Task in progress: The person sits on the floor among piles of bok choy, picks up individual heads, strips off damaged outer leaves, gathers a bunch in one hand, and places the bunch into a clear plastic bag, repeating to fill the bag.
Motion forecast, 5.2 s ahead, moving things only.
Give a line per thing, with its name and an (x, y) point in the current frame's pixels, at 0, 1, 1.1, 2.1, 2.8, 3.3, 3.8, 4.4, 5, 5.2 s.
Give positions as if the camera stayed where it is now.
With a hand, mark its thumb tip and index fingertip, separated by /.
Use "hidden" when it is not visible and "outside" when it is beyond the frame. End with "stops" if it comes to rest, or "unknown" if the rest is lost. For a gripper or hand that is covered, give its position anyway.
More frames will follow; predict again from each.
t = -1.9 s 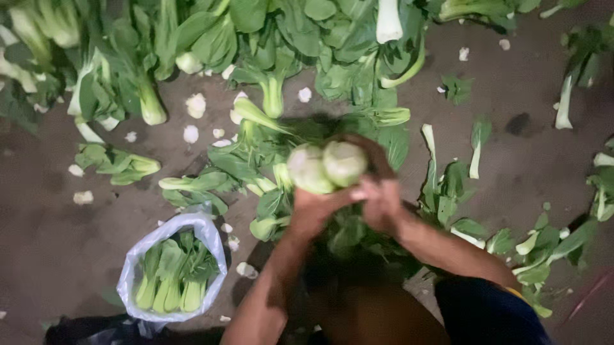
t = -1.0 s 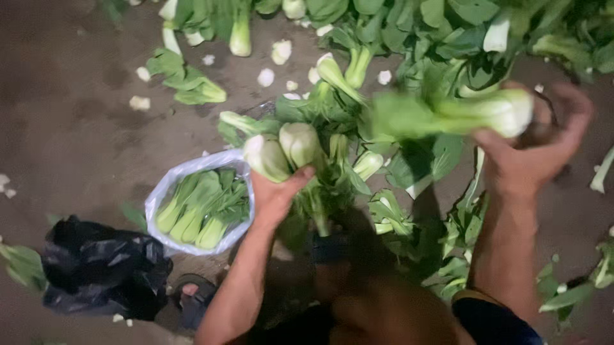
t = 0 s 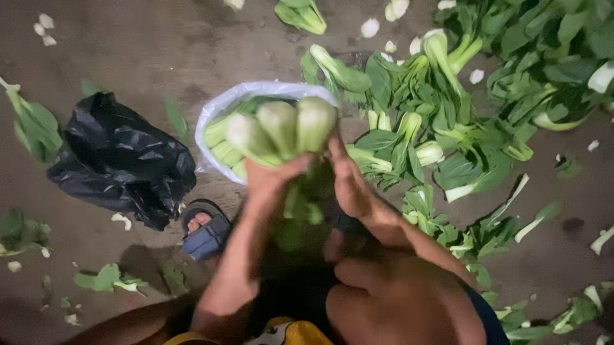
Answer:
clear plastic bag: (251, 127) (283, 125) (284, 124) (289, 122) (290, 141) (291, 122) (291, 128) (295, 120) stops
bunch of bok choy: (283, 137) (321, 122) (323, 124) (336, 133) (334, 130) (333, 129) (338, 129) hidden hidden hidden
left hand: (311, 159)/(287, 127) (321, 137)/(309, 105) (324, 133)/(313, 102) (337, 109)/(332, 79) (342, 147)/(347, 127) (338, 105)/(328, 75) (354, 140)/(333, 94) (254, 151)/(240, 142) (248, 149)/(235, 144) (242, 146)/(240, 141)
right hand: (334, 157)/(332, 113) (342, 102)/(347, 98) (340, 101)/(346, 96) (339, 91)/(341, 89) (353, 134)/(355, 135) (319, 78)/(320, 78) (342, 103)/(344, 99) (356, 106)/(349, 97) (372, 73)/(374, 68) (367, 82)/(374, 74)

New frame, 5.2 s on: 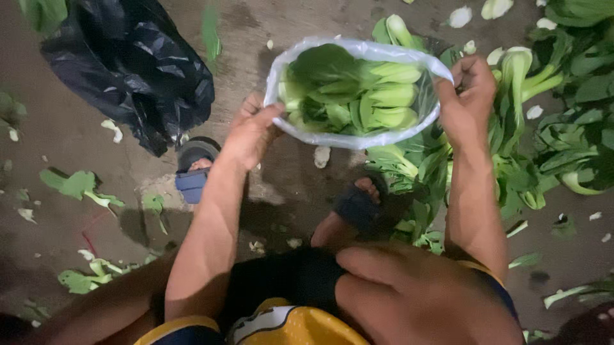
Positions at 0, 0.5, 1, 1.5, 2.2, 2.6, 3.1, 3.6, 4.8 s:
clear plastic bag: (353, 93) (338, 88) (332, 85) (317, 93) (321, 97) stops
bunch of bok choy: hidden hidden hidden hidden (443, 135) (362, 153) (358, 157) (341, 135) (355, 131)
left hand: (280, 102)/(280, 96) (243, 88)/(228, 68) (264, 74)/(257, 70) (248, 97)/(229, 74) (410, 179)/(401, 131) (392, 166)/(387, 140) (377, 169)/(375, 150) (364, 162)/(360, 117) (379, 155)/(374, 123)
right hand: (438, 82)/(450, 76) (444, 87)/(456, 81) (317, 108)/(321, 77) (356, 80)/(393, 47) (488, 144)/(502, 125) (545, 135)/(577, 118) (436, 43)/(440, 30) (380, 2)/outside (434, 183)/(438, 143)

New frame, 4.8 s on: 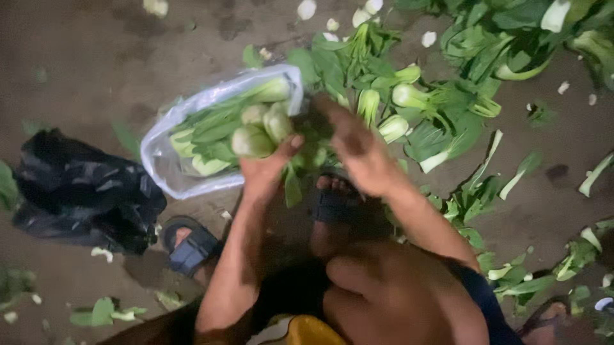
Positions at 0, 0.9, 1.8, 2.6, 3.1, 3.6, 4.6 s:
bunch of bok choy: (266, 134) (282, 135) (285, 134) (304, 71) (317, 58) (319, 129) (254, 158)
left hand: (298, 142)/(279, 119) (317, 155)/(289, 111) (311, 150)/(287, 98) (326, 99)/(297, 53) (334, 94)/(324, 45) (341, 158)/(322, 121) (277, 179)/(265, 141)
right hand: (341, 139)/(328, 104) (426, 70)/(440, 64) (396, 66)/(419, 52) (347, 59)/(360, 33) (323, 20)/outside (399, 108)/(390, 61) (401, 64)/(388, 66)

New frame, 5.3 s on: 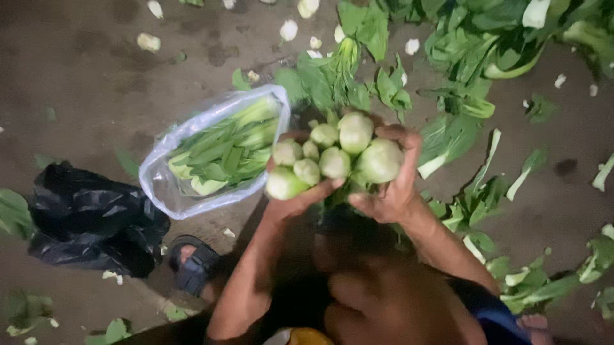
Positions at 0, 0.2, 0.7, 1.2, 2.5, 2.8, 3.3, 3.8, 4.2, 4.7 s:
clear plastic bag: (216, 151) (216, 151) (216, 151) (216, 151) (189, 124) (184, 126) (182, 130) (189, 131) (198, 131) (193, 135)
bunch of bok choy: (334, 161) (320, 165) (342, 150) (278, 136) (211, 143) (202, 145) (206, 151) (203, 131) (206, 129) (194, 136)
left hand: (339, 186)/(315, 145) (335, 185)/(314, 137) (357, 179)/(343, 150) (300, 152)/(290, 128) (131, 102)/(139, 98) (132, 111)/(133, 105) (125, 123)/(122, 113) (179, 183)/(159, 181) (199, 192)/(184, 187) (208, 196)/(185, 189)
right hand: (363, 198)/(384, 144) (380, 157)/(406, 108) (385, 149)/(404, 137) (283, 187)/(273, 123) (178, 114)/(177, 100) (169, 112)/(163, 115) (178, 136)/(168, 119) (228, 183)/(218, 183) (214, 179)/(209, 173) (200, 178)/(191, 175)

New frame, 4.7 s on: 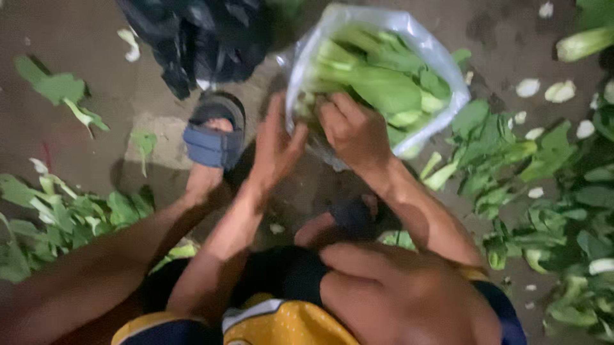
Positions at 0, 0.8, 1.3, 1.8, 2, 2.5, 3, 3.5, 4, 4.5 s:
clear plastic bag: (376, 84) (376, 102) (378, 123) (393, 134) (379, 124) stops
bunch of bok choy: hidden hidden hidden (372, 206) (403, 237) (446, 226) (471, 207) (478, 185) (488, 163) (476, 186)
left hand: (302, 122)/(292, 92) (342, 111)/(349, 66) (360, 149)/(390, 83) (376, 157)/(406, 115) (422, 217)/(472, 216) (456, 246)/(461, 236) (475, 232)/(477, 219) (480, 193)/(487, 171) (508, 189)/(509, 141) (480, 202)/(488, 174)
right hand: (323, 111)/(322, 100) (427, 121)/(446, 110) (422, 170)/(427, 159) (372, 224)/(389, 216) (403, 250)/(417, 243) (478, 277)/(506, 276) (570, 241)/(565, 229) (556, 239)/(604, 248) (602, 228)/outside (547, 166)/(581, 165)

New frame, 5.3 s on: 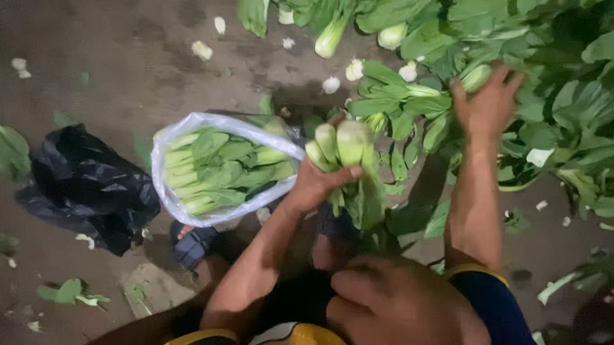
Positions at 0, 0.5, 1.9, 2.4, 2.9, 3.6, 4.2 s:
bunch of bok choy: (343, 153) (347, 135) (319, 147) (299, 138) (293, 142) (285, 149) (353, 151)
left hand: (356, 172)/(341, 123) (369, 165)/(341, 119) (348, 174)/(325, 135) (331, 163)/(310, 127) (324, 168)/(294, 122) (315, 180)/(278, 129) (377, 191)/(323, 114)
right hand: (460, 78)/(513, 58) (371, 172)/(372, 131) unknown

